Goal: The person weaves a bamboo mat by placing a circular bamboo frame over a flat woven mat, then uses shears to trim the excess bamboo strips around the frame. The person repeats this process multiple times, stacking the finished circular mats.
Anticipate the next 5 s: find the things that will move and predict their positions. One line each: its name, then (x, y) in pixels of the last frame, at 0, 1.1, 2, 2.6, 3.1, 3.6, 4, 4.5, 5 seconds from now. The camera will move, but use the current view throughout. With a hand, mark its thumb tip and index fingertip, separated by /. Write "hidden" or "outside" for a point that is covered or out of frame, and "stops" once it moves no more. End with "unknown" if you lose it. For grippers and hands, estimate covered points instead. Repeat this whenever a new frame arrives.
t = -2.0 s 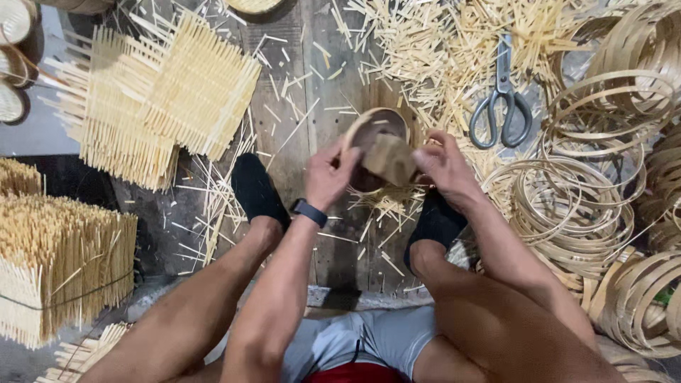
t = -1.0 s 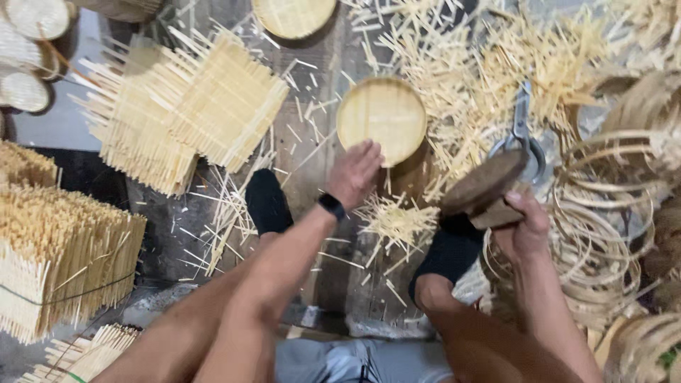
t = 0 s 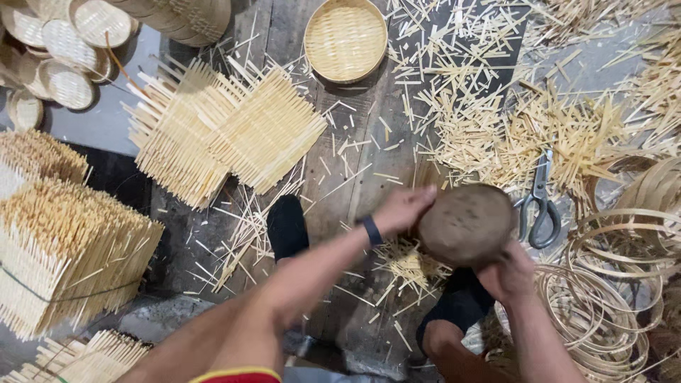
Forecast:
round dark wooden mold with handle: (466, 224) (422, 197) hidden hidden hidden hidden hidden hidden hidden
flat woven bamboo mat: (266, 130) (266, 111) (425, 220) (437, 213) (453, 218) stops
circular bamboo frame ring: hidden hidden hidden hidden (656, 250) (672, 264) (568, 331) (509, 382) (494, 298)
left hand: (435, 190)/(432, 189) (241, 131)/(236, 107) (384, 211)/(378, 199) (389, 204)/(376, 191) (378, 190)/(345, 167) (498, 219)/(503, 223) (526, 272)/(547, 279) (490, 248)/(484, 315) (455, 242)/(471, 232)
right hand: (502, 237)/(478, 214) (479, 240)/(467, 240) (463, 218)/(476, 207) (475, 210)/(499, 201) (680, 247)/outside (635, 319)/(642, 305) (580, 354)/(596, 335) (499, 341)/(505, 332) (567, 265)/(560, 252)

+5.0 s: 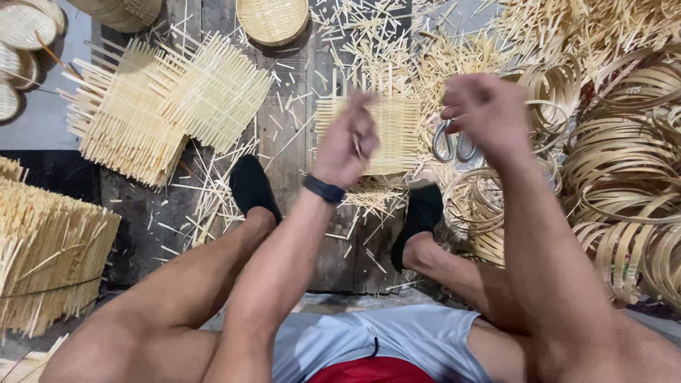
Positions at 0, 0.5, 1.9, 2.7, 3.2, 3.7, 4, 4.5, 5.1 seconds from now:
flat woven bamboo mat: (375, 133) (375, 133) (375, 133) (375, 133) (381, 142) (380, 138) (374, 141) (380, 133) (362, 143)
circular bamboo frame ring: (402, 149) (389, 163) (365, 142) (371, 148) (380, 148) (375, 145) (370, 148) (375, 137) (356, 147)
large metal shears: (455, 128) (455, 128) (455, 128) (455, 128) (455, 128) (455, 128) (455, 128) (455, 128) (440, 135)
left hand: (363, 104)/(375, 104) (363, 100)/(353, 113) (328, 144)/(320, 136) (336, 147)/(329, 146) (374, 111)/(375, 109) (369, 103)/(370, 103) (367, 107)/(361, 117) (381, 123)/(373, 107) (377, 151)/(331, 121)
right hand: (436, 98)/(434, 101) (443, 100)/(454, 126) (401, 132)/(404, 130) (404, 138)/(410, 141) (368, 178)/(370, 193) (372, 178)/(371, 194) (384, 95)/(384, 109) (487, 79)/(482, 97) (431, 165)/(452, 154)

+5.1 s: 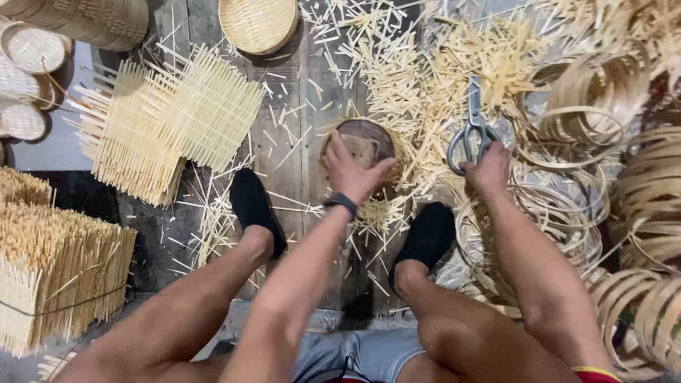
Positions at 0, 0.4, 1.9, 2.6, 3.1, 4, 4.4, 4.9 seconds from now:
round dark wooden mold with handle: (361, 147) (371, 151) (382, 164) (366, 157) (368, 157) (373, 160) stops
flat woven bamboo mat: (361, 155) (370, 152) (377, 161) (362, 154) (365, 152) (373, 154) stops
circular bamboo frame ring: (361, 153) (370, 153) (377, 164) (362, 158) (365, 156) (373, 159) stops
large metal shears: (475, 126) (480, 132) (431, 151) (440, 153) (432, 158) (426, 150) (427, 154) (424, 149)
left hand: (386, 157)/(331, 126) (387, 179)/(363, 124) (388, 185)/(375, 137) (394, 176)/(347, 139) (390, 175)/(358, 138) (385, 187)/(385, 143) (379, 189)/(384, 140) (398, 182)/(383, 143)
right hand: (463, 163)/(490, 149) (456, 170)/(465, 163) (453, 158)/(466, 149) (448, 170)/(474, 154) (444, 182)/(470, 169) (435, 172)/(460, 152) (442, 170)/(467, 162) (447, 164)/(462, 151)

